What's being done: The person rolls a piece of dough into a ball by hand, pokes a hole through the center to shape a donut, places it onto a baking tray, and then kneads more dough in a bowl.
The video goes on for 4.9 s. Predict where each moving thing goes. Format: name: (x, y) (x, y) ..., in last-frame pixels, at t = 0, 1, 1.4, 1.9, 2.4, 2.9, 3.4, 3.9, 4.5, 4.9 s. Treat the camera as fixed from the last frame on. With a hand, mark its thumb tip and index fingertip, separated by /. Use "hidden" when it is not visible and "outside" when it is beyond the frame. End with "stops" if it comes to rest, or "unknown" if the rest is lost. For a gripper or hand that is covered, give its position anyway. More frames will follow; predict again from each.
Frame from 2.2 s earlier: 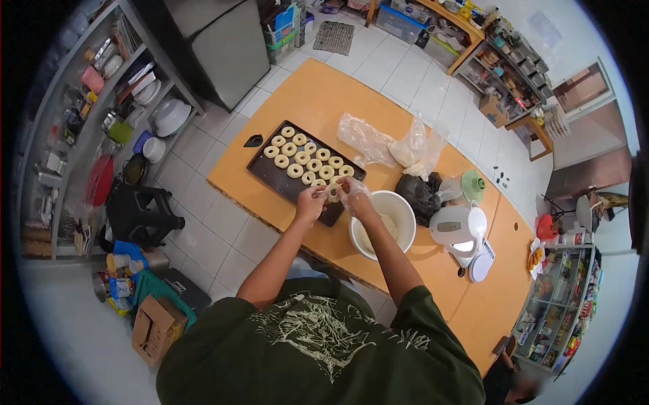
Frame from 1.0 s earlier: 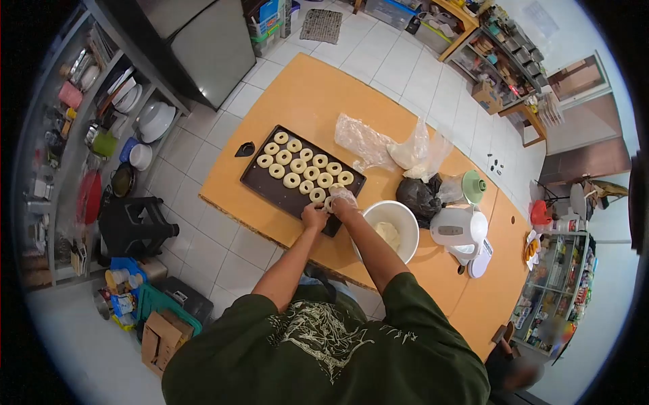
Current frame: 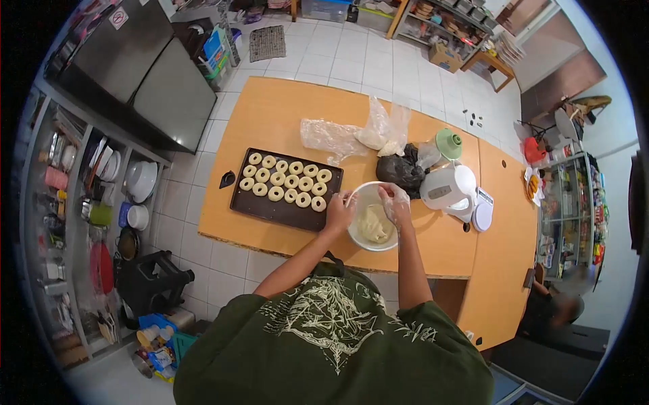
large lump of dough: (375, 224) (367, 227) (367, 231) (364, 224) (363, 220) (367, 220) (365, 218) (367, 212) (361, 218) (359, 218)
left hand: (354, 196)/(349, 192) (354, 194)/(347, 203) (353, 194)/(346, 204) (353, 195)/(345, 202) (352, 193)/(345, 198) (365, 189)/(355, 193) (362, 186)/(353, 192) stops
right hand: (378, 190)/(379, 187) (355, 224)/(362, 216) (367, 236)/(370, 230) (352, 215)/(354, 214) (362, 208)/(364, 205) (372, 215)/(382, 213) (360, 222)/(371, 213) (370, 192)/(379, 192) (369, 204)/(375, 206) (346, 214)/(362, 201)

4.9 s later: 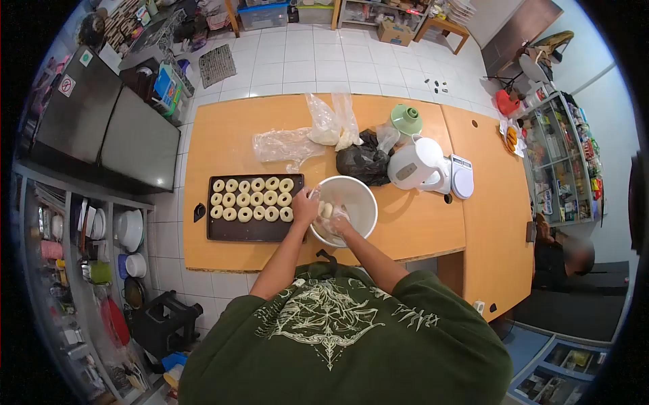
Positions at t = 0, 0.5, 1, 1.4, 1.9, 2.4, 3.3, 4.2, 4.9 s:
right hand: (313, 218)/(328, 200) (319, 203)/(329, 192) (321, 197)/(333, 187) (324, 211)/(328, 202) (321, 207)/(330, 201) (323, 189)/(329, 192) (319, 216)/(328, 210) (321, 193)/(327, 192) (329, 215)/(340, 206)

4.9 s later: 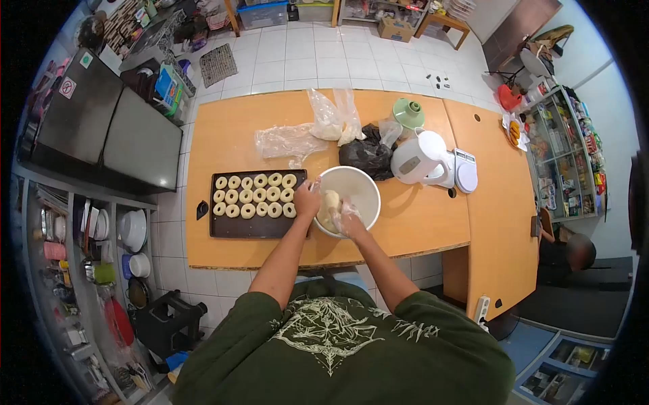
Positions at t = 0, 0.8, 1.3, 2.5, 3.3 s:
right hand: (332, 209)/(343, 200) (316, 200)/(319, 196) (335, 184)/(333, 187) (331, 228)/(334, 222) (331, 185)/(331, 186)

